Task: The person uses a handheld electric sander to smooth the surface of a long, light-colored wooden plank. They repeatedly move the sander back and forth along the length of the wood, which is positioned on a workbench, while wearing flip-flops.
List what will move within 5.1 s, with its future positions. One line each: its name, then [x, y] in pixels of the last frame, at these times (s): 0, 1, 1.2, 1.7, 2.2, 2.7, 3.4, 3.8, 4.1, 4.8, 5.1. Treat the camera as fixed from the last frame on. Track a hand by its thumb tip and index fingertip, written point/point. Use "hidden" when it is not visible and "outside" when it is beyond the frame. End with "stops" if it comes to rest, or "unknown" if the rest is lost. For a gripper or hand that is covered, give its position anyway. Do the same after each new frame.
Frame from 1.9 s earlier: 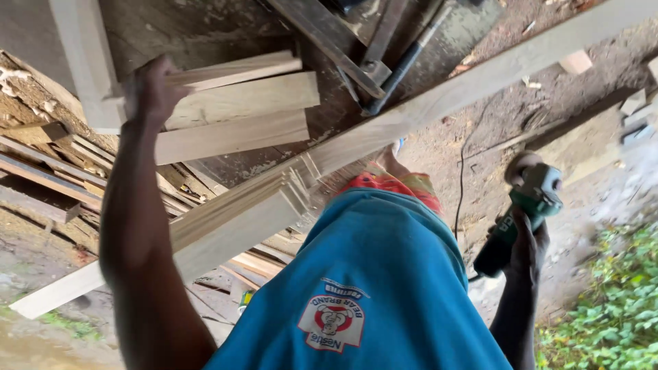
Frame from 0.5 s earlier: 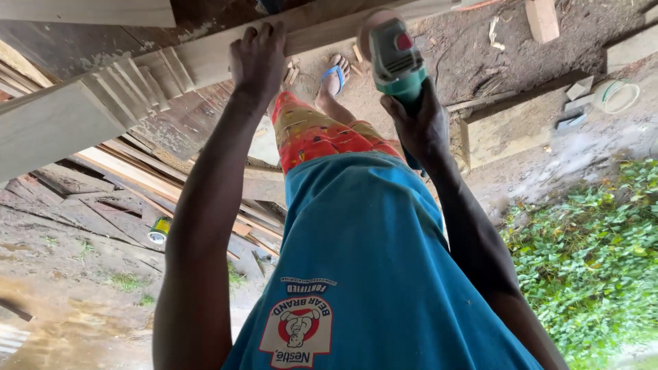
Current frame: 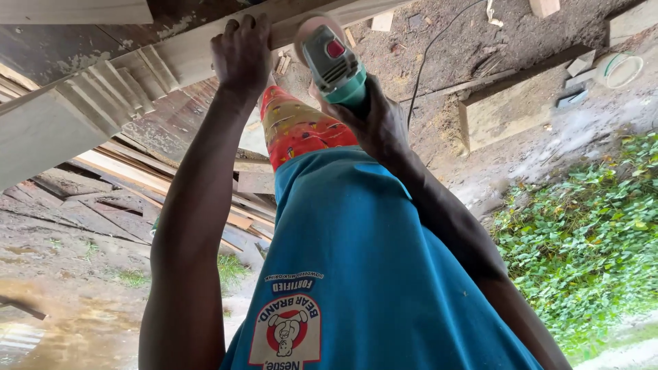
green electric sander: [339, 77] [426, 57] [442, 53] [483, 53] [428, 58] [350, 77] [396, 66] [420, 62] [436, 59] [518, 65] [498, 118]
short wooden plank: [298, 26] [318, 19] [318, 19] [311, 24] [309, 25] [291, 31] [312, 24] [316, 23] [316, 23] [346, 22] [329, 77]
left hand: [263, 36]/[260, 25] [250, 49]/[257, 23] [248, 48]/[258, 21] [263, 51]/[259, 23] [247, 43]/[261, 21] [254, 46]/[260, 26] [253, 46]/[258, 25] [257, 52]/[258, 24] [247, 49]/[260, 24] [289, 88]/[280, 73] [316, 97]/[315, 105]
right hand: [333, 111]/[350, 82] [407, 76]/[424, 63] [423, 70]/[436, 57] [469, 57]/[476, 46] [409, 73]/[420, 62] [340, 104]/[363, 82] [379, 87]/[397, 74] [403, 80]/[417, 68] [418, 71]/[430, 65] [509, 65]/[513, 65] [490, 107]/[488, 109]

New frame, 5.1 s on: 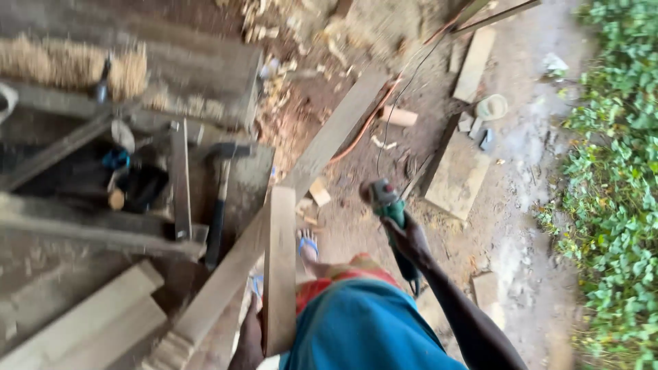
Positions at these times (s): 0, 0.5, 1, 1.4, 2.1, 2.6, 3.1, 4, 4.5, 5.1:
green electric sander: [392, 218] [399, 224] [320, 244] [269, 273] [294, 246] [308, 228] [324, 211] [270, 266] [283, 252] [296, 236]
short wooden plank: [280, 269] [277, 255] [259, 240] [242, 263] [248, 256] [255, 249] [256, 249] [242, 264] [249, 254] [253, 248]
left hand: [276, 288]/[284, 291] [265, 289]/[266, 283] [231, 289]/[219, 275] [226, 281]/[225, 279] [220, 293]/[221, 280] [219, 294]/[220, 276] [220, 293]/[220, 277] [223, 281]/[222, 282] [223, 286]/[221, 280] [235, 290]/[219, 278]
right hand: [377, 218]/[385, 217] [385, 223]/[393, 226] [320, 265]/[325, 241] [273, 293]/[278, 268] [291, 264]/[297, 245] [301, 242]/[313, 229] [316, 216]/[324, 208] [272, 287]/[281, 263] [281, 273]/[295, 254] [292, 254]/[303, 236]

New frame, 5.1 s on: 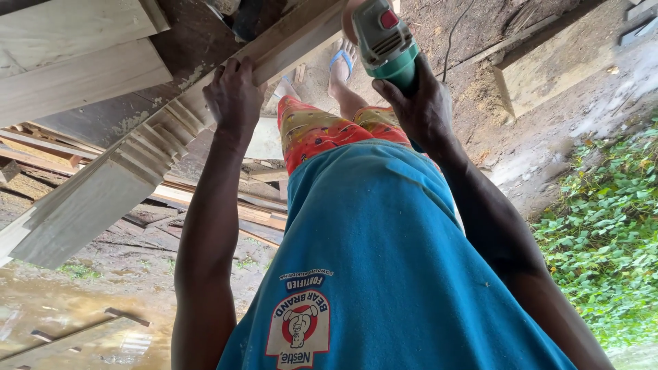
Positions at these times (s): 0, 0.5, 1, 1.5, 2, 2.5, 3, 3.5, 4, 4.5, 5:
green electric sander: [391, 57] [439, 37] [498, 67] [502, 90] [432, 88] [321, 91] [351, 75] [381, 62] [414, 48] [454, 45] [337, 79]
short wooden plank: [303, 39] [311, 33] [304, 38] [335, 15] [310, 35] [295, 34] [285, 45] [292, 44] [299, 39] [297, 40] [288, 44]
left hand: [266, 86]/[250, 61] [264, 83]/[250, 62] [302, 60]/[332, 69] [336, 71]/[322, 61] [289, 61]/[284, 38] [248, 67]/[249, 59] [249, 68]/[248, 55] [242, 67]/[246, 58] [255, 77]/[246, 61] [266, 77]/[246, 63] [267, 82]/[246, 59]
right hand: [376, 82]/[396, 61] [421, 54]/[437, 42] [485, 69]/[494, 70] [494, 93]/[497, 98] [415, 114]/[428, 93] [322, 125]/[339, 92] [344, 107]/[364, 80] [367, 92]/[385, 72] [396, 72]/[414, 59] [438, 56]/[450, 44] [337, 113]/[357, 74]

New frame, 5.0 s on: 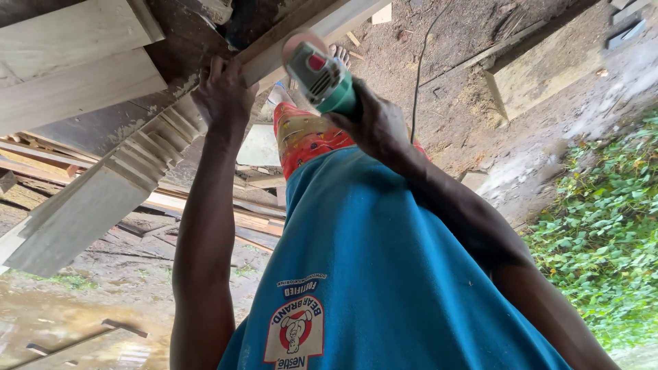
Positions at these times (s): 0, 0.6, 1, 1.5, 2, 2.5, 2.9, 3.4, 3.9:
green electric sander: [327, 84] [387, 59] [460, 47] [486, 87] [472, 95] [367, 87] [303, 96] [336, 80] [367, 66]
short wooden plank: [280, 51] [295, 45] [301, 38] [329, 51] [302, 31] [284, 46] [262, 57] [270, 55] [282, 49]
left hand: [260, 88]/[238, 67] [260, 86]/[238, 68] [264, 90]/[236, 55] [309, 118]/[284, 94] [269, 71]/[229, 60] [259, 80]/[228, 55] [242, 82]/[230, 72] [248, 85]/[227, 63] [239, 84]/[229, 65]
right hand: [327, 117]/[346, 79] [373, 86]/[394, 66] [442, 54]/[451, 47] [474, 87]/[479, 89] [458, 106]/[463, 101] [359, 119]/[380, 104] [301, 127]/[319, 90] [327, 110]/[350, 88] [355, 92]/[374, 76]

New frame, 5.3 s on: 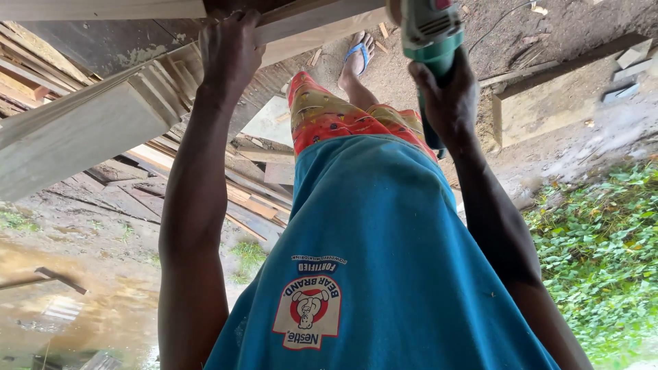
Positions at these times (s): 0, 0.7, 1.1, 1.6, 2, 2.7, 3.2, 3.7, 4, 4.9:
green electric sander: [432, 46] [349, 57] [396, 51] [432, 47] [465, 42] [542, 73] [489, 130] [463, 127] [454, 151] [436, 152]
short wooden plank: [314, 17] [294, 22] [313, 14] [332, 12] [335, 8] outside [323, 82] outside outside outside
left hand: [261, 47]/[254, 26] [261, 47]/[255, 23] [259, 46]/[256, 22] [261, 46]/[254, 17] [259, 43]/[254, 13] [294, 44]/[279, 10] [353, 72]/[334, 21] outside outside outside
right hand: [412, 66]/[429, 58] [340, 92]/[366, 64] [379, 80]/[401, 66] [413, 70]/[433, 58] [445, 60]/[460, 56] [528, 76]/[532, 70] [494, 124]/[495, 117] [461, 119]/[471, 112] [455, 138]/[459, 139] [432, 145]/[436, 146]

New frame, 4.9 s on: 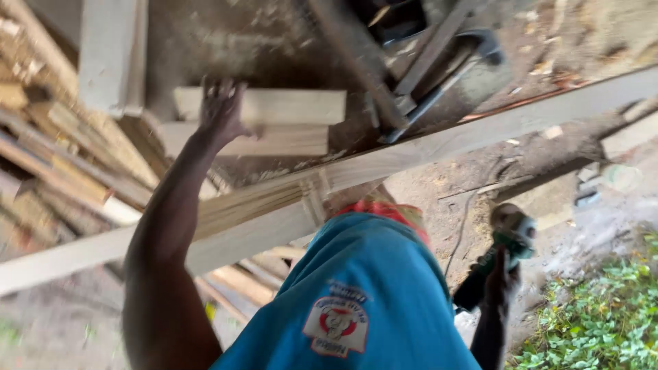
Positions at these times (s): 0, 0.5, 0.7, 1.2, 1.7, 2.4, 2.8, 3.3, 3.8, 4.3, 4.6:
green electric sander: [498, 252] [505, 241] [525, 232] [563, 218] [495, 187] [448, 191] [471, 186] [497, 182] [524, 178] [556, 177] [465, 181]
short wooden plank: [262, 106] [240, 91] [300, 74] [448, 145] [427, 149] [396, 161] [396, 161] [402, 158] [402, 160] [402, 159] [417, 153]
left hand: [253, 135]/[244, 84] [228, 114]/[207, 104] [272, 150]/[237, 135] [417, 166]/[419, 156] [375, 175]/[376, 160] [363, 176]/[369, 160] [360, 178]/[370, 160] [361, 178]/[369, 163] [357, 179]/[369, 161] [356, 179]/[368, 161] [373, 173]/[377, 163]
right hand: [496, 247]/[494, 247] [505, 235]/[497, 234] [528, 228]/[516, 220] [558, 218]/[553, 218] [488, 206]/[496, 196] [450, 213]/[457, 192] [468, 205]/[475, 192] [489, 197]/[495, 188] [517, 186]/[518, 180] [551, 176]/[547, 170] [464, 204]/[477, 187]

